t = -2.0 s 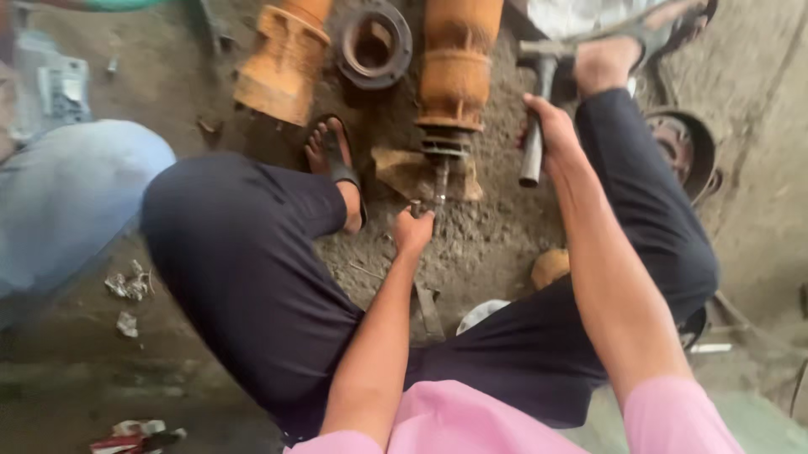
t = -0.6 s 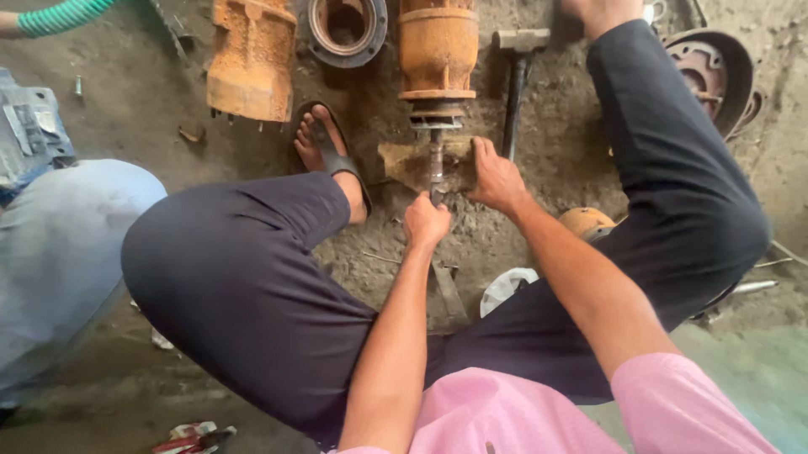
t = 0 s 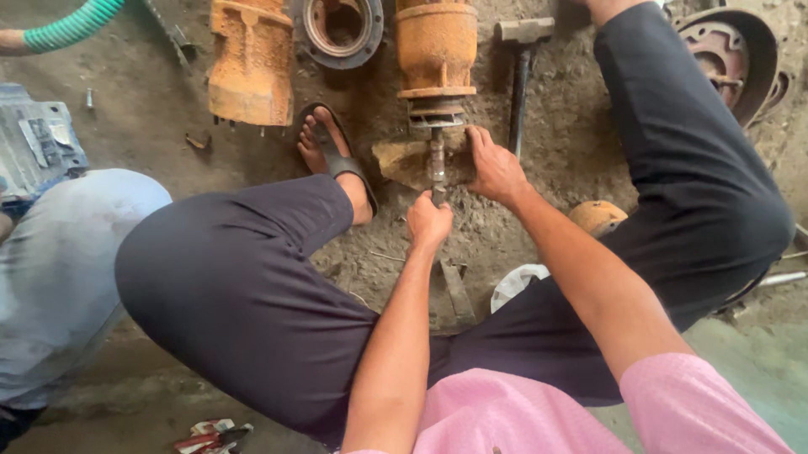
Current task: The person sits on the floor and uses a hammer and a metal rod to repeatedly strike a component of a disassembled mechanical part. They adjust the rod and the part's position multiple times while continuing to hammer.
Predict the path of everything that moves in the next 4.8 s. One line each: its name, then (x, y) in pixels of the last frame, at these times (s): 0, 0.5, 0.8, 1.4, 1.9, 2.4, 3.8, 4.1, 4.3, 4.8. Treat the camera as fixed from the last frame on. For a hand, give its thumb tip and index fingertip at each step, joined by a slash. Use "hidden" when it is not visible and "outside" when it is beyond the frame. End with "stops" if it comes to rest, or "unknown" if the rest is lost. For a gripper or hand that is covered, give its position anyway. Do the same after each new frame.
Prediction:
short metal rod: (438, 197) (440, 201) (442, 202) (447, 211) (450, 204) (450, 204) (454, 197) stops
orange pump assembly with shaft: (436, 50) (441, 54) (442, 62) (449, 64) (450, 50) (460, 50) (477, 45) (476, 44) (485, 45) (497, 43)
left hand: (445, 203)/(437, 195) (450, 205)/(443, 199) (451, 205)/(444, 201) (459, 216)/(453, 210) (457, 215)/(447, 214) (461, 207)/(452, 201) stops
right hand: (466, 182)/(472, 124) (471, 190)/(481, 134) (463, 180)/(481, 133) (481, 75)/(506, 69) (426, 70)/(487, 35) (451, 64)/(478, 31) (490, 49)/(510, 12) unknown

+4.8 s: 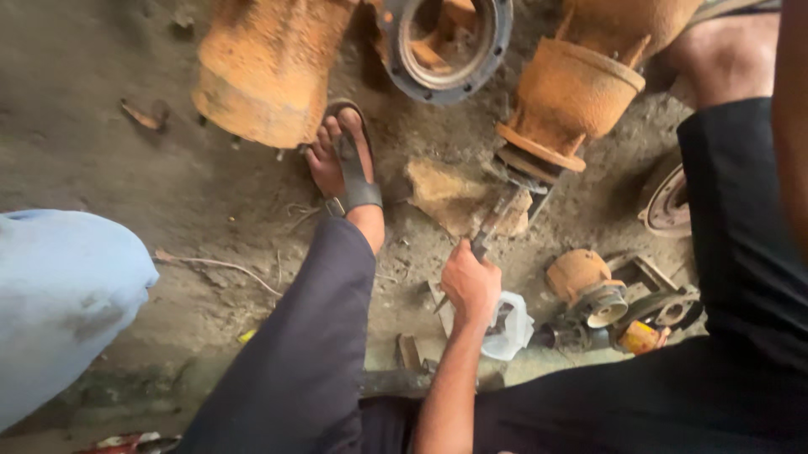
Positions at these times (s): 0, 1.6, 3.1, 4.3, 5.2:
sledge hammer: (540, 202) (540, 202) (540, 202) (729, 419) outside
short metal rod: (480, 243) (455, 241) (448, 259) (450, 217) (442, 250)
orange pump assembly with shaft: (578, 91) (540, 143) (574, 181) stops
left hand: (481, 258)/(473, 248) (468, 250)/(456, 245) (466, 261)/(450, 248) (494, 195)/(469, 219) (484, 235)/(461, 246)
right hand: (689, 8)/(701, 22) (618, 84)/(628, 85) (547, 138)/(588, 131) (751, 409)/(692, 409) outside

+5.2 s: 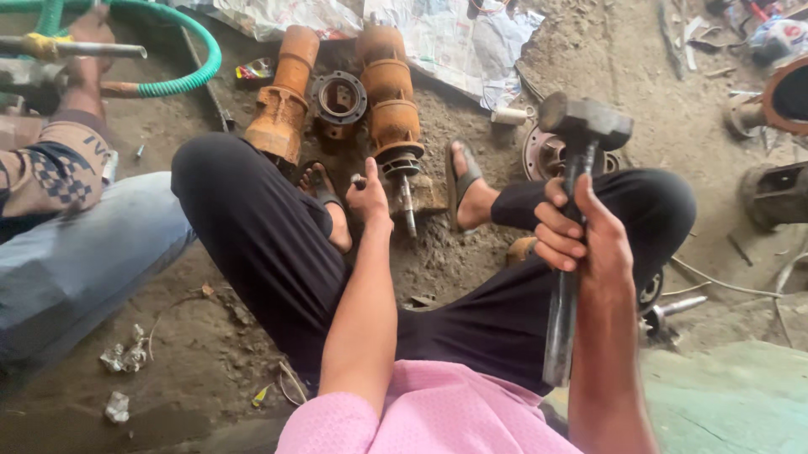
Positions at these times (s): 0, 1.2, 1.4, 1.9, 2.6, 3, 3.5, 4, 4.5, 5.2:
sledge hammer: (574, 202) (531, 202) (509, 207) (485, 172) (446, 169) (460, 144) (468, 167) (473, 184) (463, 183) (531, 47)
short metal rod: (359, 182) (376, 169) (383, 171) (408, 168) (414, 174) (416, 176) (404, 169) (401, 170) (411, 173) (414, 175)
left hand: (370, 155)/(373, 184) (397, 161)/(378, 161) (397, 175)/(390, 169) (417, 174)/(417, 165) (417, 182)/(417, 175) (417, 182)/(420, 169) (410, 176)/(407, 167) (408, 177)/(409, 171) (413, 181)/(415, 173) (417, 183)/(417, 173)
right hand: (590, 175)/(564, 204) (526, 175)/(523, 193) (501, 188)/(500, 203) (464, 174)/(470, 179) (441, 176)/(460, 155) (456, 143)/(463, 152) (461, 174)/(472, 184) (470, 173)/(466, 191) (456, 177)/(461, 192) (509, 22)/(500, 45)

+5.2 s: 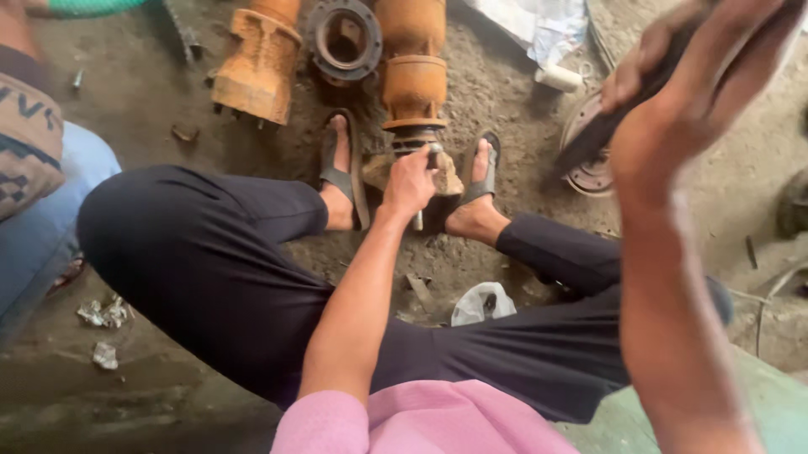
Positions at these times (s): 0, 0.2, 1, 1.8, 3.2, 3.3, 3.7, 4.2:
sledge hammer: (650, 82) (481, 174) (491, 187) (670, 37) (473, 163) (470, 168) (482, 162) (484, 138)
right hand: (635, 46)/(605, 66) (490, 166)/(503, 168) (480, 187)/(484, 201) (584, 38)/(577, 57) (467, 168)/(477, 165) (465, 172)/(476, 162) (475, 162)/(486, 160) (489, 107)/(504, 110)

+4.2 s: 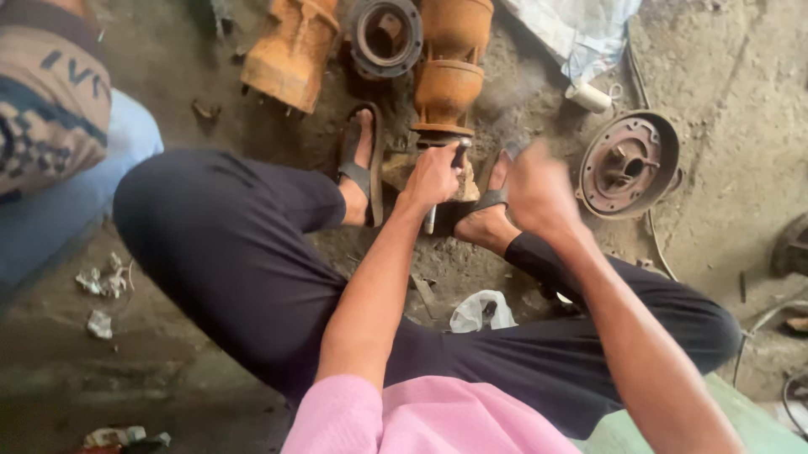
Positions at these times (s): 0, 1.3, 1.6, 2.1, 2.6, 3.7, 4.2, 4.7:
sledge hammer: (520, 158) (508, 173) (743, 63) (534, 189) (531, 193) (510, 183) (511, 190) (506, 177)
short metal rod: (460, 154) (447, 157) (454, 155) (439, 136) (448, 160) (453, 170) (452, 169) (459, 158)
left hand: (456, 166)/(460, 157) (448, 170)/(450, 162) (453, 168)/(455, 157) (447, 157)/(441, 149) (447, 172)/(453, 165) (448, 179)/(459, 171) (451, 177)/(456, 165) (457, 169)/(460, 151)
right hand: (531, 128)/(545, 132) (503, 172)/(511, 174) (777, 21)/(705, 39) (529, 188)/(526, 209) (526, 190)/(520, 206) (500, 197)/(502, 204) (512, 193)/(508, 201) (515, 158)/(526, 172)

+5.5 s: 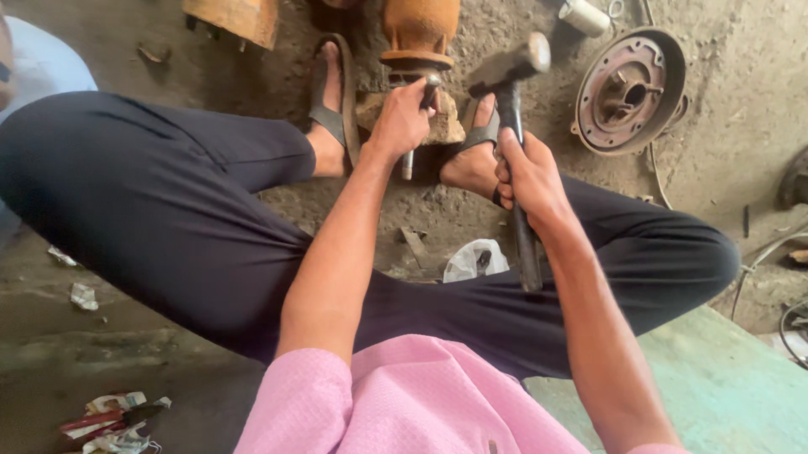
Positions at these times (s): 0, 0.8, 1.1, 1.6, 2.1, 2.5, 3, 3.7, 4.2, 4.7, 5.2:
sledge hammer: (511, 130) outside (527, 71) (533, 124) (497, 120) (746, 11) (588, 78) (532, 151) (528, 145) (516, 152) (528, 144)
short metal rod: (428, 92) (436, 91) (442, 94) (433, 90) (446, 100) (446, 95) (397, 59) (398, 149) (406, 148) (409, 141) (411, 139)
orange pump assembly with shaft: (420, 28) (420, 28) (420, 28) (420, 28) (420, 28) (420, 28) (420, 28) (420, 14) (426, 30) outside outside
left hand: (429, 108)/(435, 98) (434, 103)/(439, 92) (446, 103)/(448, 91) (429, 107)/(437, 98) (440, 112)/(446, 98) (440, 108)/(445, 95) (415, 78)/(407, 69) (409, 156)/(398, 156) (421, 166)/(414, 169) (428, 159)/(417, 158) (433, 157)/(420, 158)
right hand: (508, 135)/(505, 156) outside (515, 89)/(523, 110) (533, 124)/(524, 149) (494, 126)/(506, 144) outside (594, 81)/(569, 110) (539, 132)/(524, 154) (531, 129)/(517, 152) (516, 122)/(510, 148) (525, 120)/(516, 141)

